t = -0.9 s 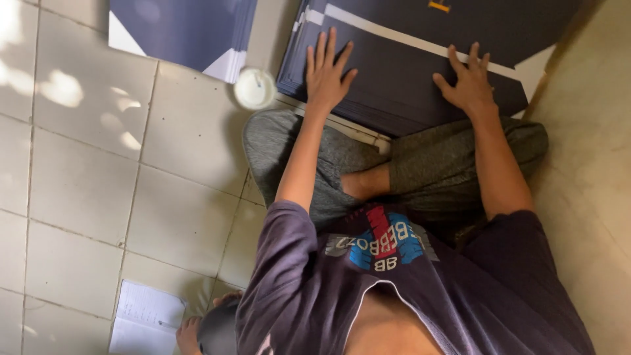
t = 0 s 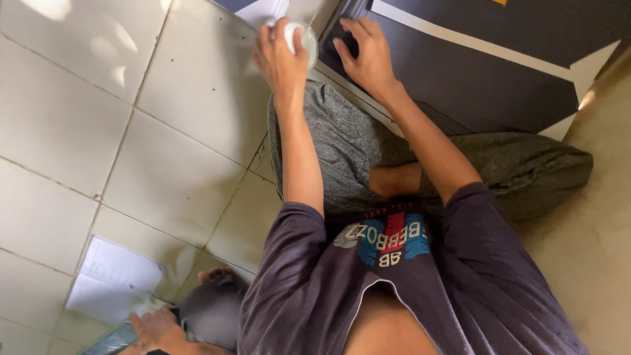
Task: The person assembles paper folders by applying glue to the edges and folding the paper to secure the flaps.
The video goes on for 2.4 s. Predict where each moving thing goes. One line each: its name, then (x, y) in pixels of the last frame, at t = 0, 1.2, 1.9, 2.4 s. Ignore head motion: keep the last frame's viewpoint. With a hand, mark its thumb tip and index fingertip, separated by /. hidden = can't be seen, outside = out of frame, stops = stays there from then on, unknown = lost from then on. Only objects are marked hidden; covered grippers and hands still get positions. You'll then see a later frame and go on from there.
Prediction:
round tub of white glue: (297, 43) (298, 43) (290, 47) (266, 44)
small white glue brush: hidden (301, 19) (309, 20) (366, 3)
left hand: (301, 31)/(294, 23) (270, 49)/(265, 41) (267, 64)/(264, 35) (300, 27)/(290, 7)
right hand: (339, 40)/(344, 24) (299, 12)/(306, 11) (309, 10)/(319, 8) outside

